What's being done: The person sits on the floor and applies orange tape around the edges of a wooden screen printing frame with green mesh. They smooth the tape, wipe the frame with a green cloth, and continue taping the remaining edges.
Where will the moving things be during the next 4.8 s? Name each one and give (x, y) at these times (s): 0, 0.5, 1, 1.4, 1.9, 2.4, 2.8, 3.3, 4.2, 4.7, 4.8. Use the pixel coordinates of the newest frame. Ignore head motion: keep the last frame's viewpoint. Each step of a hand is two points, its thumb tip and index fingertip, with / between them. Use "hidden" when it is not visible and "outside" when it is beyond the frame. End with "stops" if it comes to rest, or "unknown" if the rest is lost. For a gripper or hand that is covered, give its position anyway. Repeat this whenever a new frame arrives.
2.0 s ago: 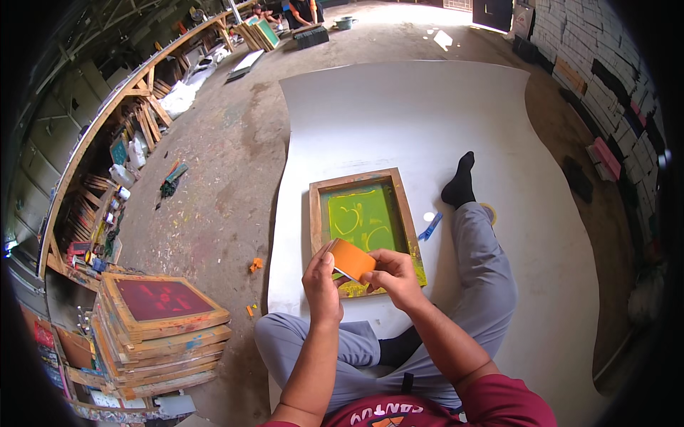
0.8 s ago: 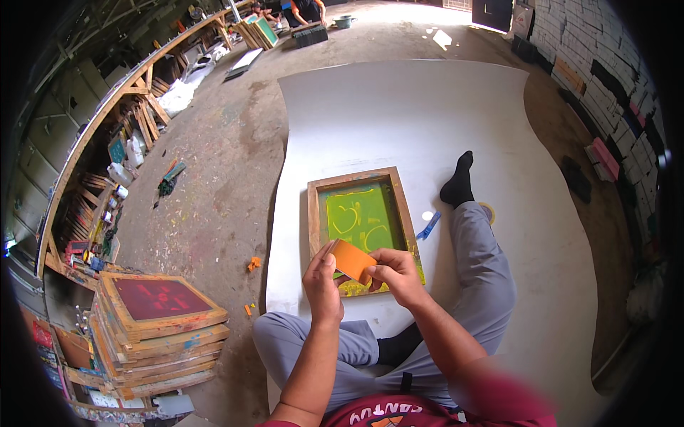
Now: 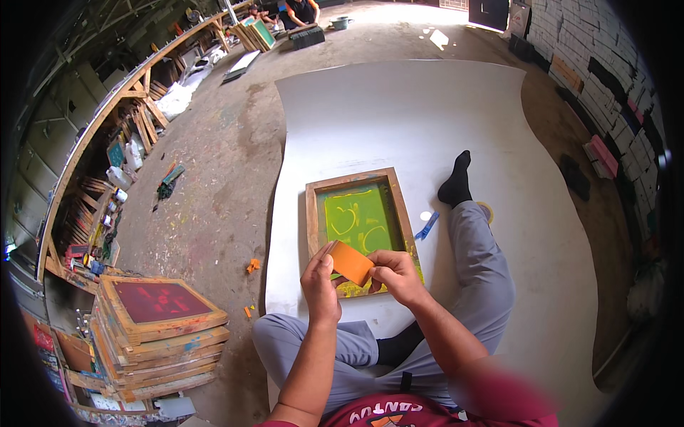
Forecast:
left hand: (326, 254)/(330, 242) (326, 253)/(332, 243) (327, 253)/(332, 242) (327, 254)/(333, 243) (329, 256)/(334, 244) (332, 259)/(332, 245) (332, 273)/(315, 245) (340, 283)/(314, 250) (346, 284)/(314, 251) (341, 276)/(313, 247) (338, 275)/(312, 247)
right hand: (374, 270)/(359, 268) (372, 269)/(358, 269) (375, 268)/(360, 268) (375, 267)/(360, 268) (378, 267)/(362, 269) (379, 266)/(364, 267) (379, 262)/(376, 262) (373, 263)/(371, 267) (372, 263)/(372, 266) (377, 257)/(375, 265) (379, 255)/(375, 262)

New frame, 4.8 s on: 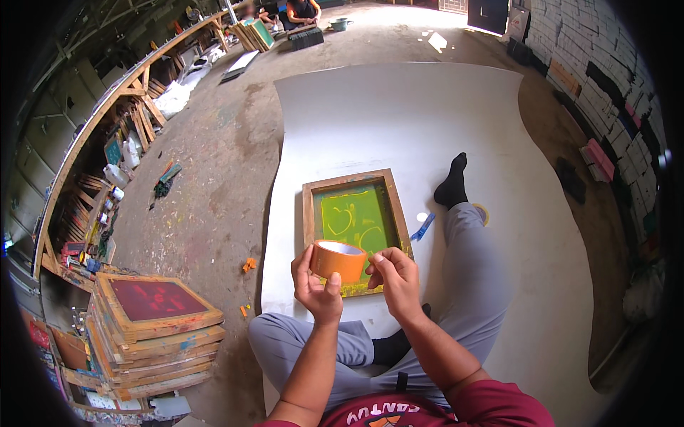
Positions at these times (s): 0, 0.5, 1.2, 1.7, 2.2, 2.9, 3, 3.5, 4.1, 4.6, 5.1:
orange tape roll: (339, 262) (337, 261) (332, 259) (329, 259) (320, 255) stops
left hand: (336, 274)/(309, 246) (343, 279)/(309, 251) (326, 266)/(306, 247) (328, 272)/(301, 251) (303, 262)/(295, 244) (301, 265)/(303, 249) (302, 265)/(303, 248) (301, 268)/(302, 251) (308, 266)/(294, 253) stops
right hand: (376, 255)/(373, 262) (370, 248)/(366, 256) (373, 249)/(364, 258) (359, 252)/(353, 260) (357, 255)/(351, 259) (347, 269)/(352, 258) (346, 270)/(350, 258) (345, 269)/(348, 259) (344, 270)/(347, 265) (348, 269)/(354, 269) (348, 268)/(352, 267)

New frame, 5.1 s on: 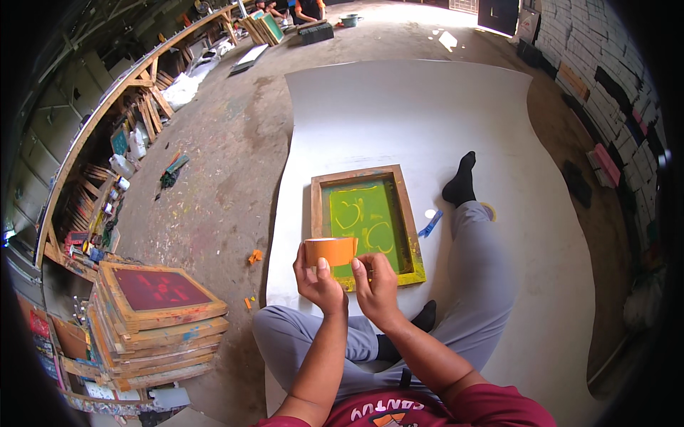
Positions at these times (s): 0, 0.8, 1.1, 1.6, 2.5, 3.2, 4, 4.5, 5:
orange tape roll: (330, 252) (336, 254) (336, 251) (338, 254) (351, 272) hidden hidden (376, 254) (392, 259)
left hand: (321, 258)/(303, 245) (322, 260)/(313, 246) (322, 258)/(315, 243) (315, 261)/(318, 247) (327, 271)/(360, 257) (390, 255)/(373, 234) (387, 248)/(382, 237) (363, 237)/(367, 227) (328, 248)/(333, 244)
right hand: (358, 261)/(362, 261) (364, 255)/(365, 256) (366, 245)/(364, 253) (371, 244)/(371, 252) (395, 230)/(398, 234) (376, 241)/(385, 244) (380, 241)/(386, 241) (374, 288)/(402, 249) (398, 268)/(398, 250)

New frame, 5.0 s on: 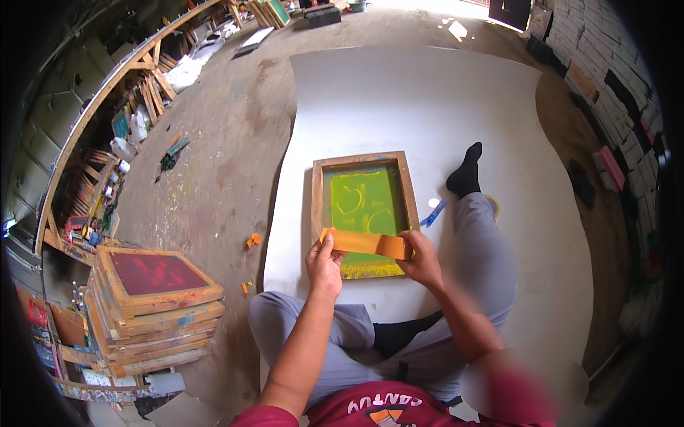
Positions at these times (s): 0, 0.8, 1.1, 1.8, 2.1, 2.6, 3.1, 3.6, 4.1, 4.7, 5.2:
orange tape roll: (393, 248) (390, 247) (417, 239) (440, 260) (434, 253) stops
left hand: (328, 233)/(333, 229) (336, 257)/(335, 262) (320, 256)/(321, 259) (329, 277)/(326, 281) stops
right hand: (399, 257)/(400, 238) (400, 264)/(400, 246) (423, 255)/(420, 244) (440, 280)/(438, 262) (439, 269)/(435, 259) (434, 269)/(431, 264) (430, 268)/(429, 266) (416, 291)/(419, 258) (427, 216)/(436, 213) (437, 232)/(440, 218) (422, 285)/(423, 264)

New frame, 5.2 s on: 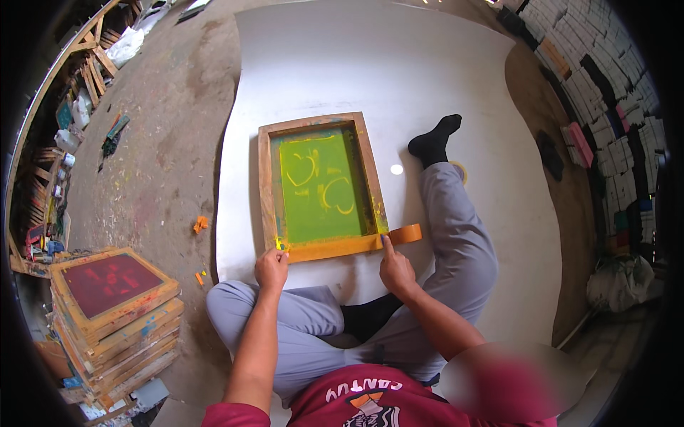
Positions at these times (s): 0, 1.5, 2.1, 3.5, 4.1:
orange tape roll: (406, 234) (402, 238) (406, 171) stops
blue utility knife: hidden (399, 226) (403, 178) (401, 201) (401, 201)
strip of orange tape: hidden (337, 247) (332, 248) (325, 230) (328, 237)
left hand: (286, 255)/(282, 256) (285, 253)/(281, 255) (283, 255)/(278, 255) (270, 235)/(268, 236) (279, 243)/(274, 243)
right hand: (388, 259)/(387, 236) (401, 235)/(408, 231) (401, 186)/(406, 179) (377, 218)/(380, 217) (377, 226)/(381, 226)

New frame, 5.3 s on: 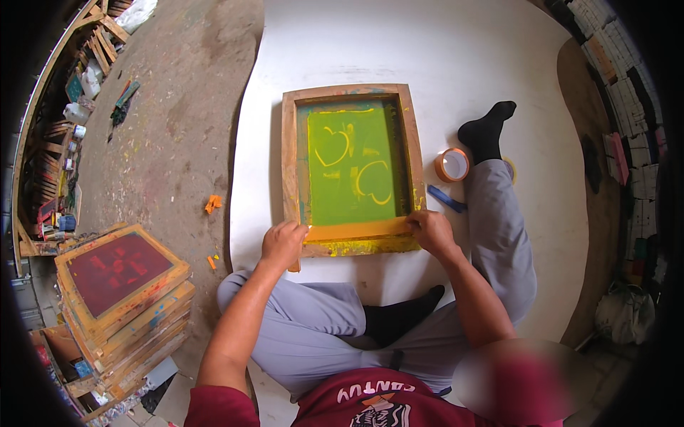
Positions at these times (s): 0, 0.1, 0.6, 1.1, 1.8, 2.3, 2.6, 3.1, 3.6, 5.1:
right hand: (412, 224)/(410, 220) (412, 219)/(411, 214) (416, 218)/(413, 215) (411, 223)/(410, 220) (409, 233)/(410, 235) (408, 232)/(409, 237) (407, 231)/(409, 236) (407, 231)/(409, 235) (407, 230)/(410, 235) (405, 230)/(405, 231)

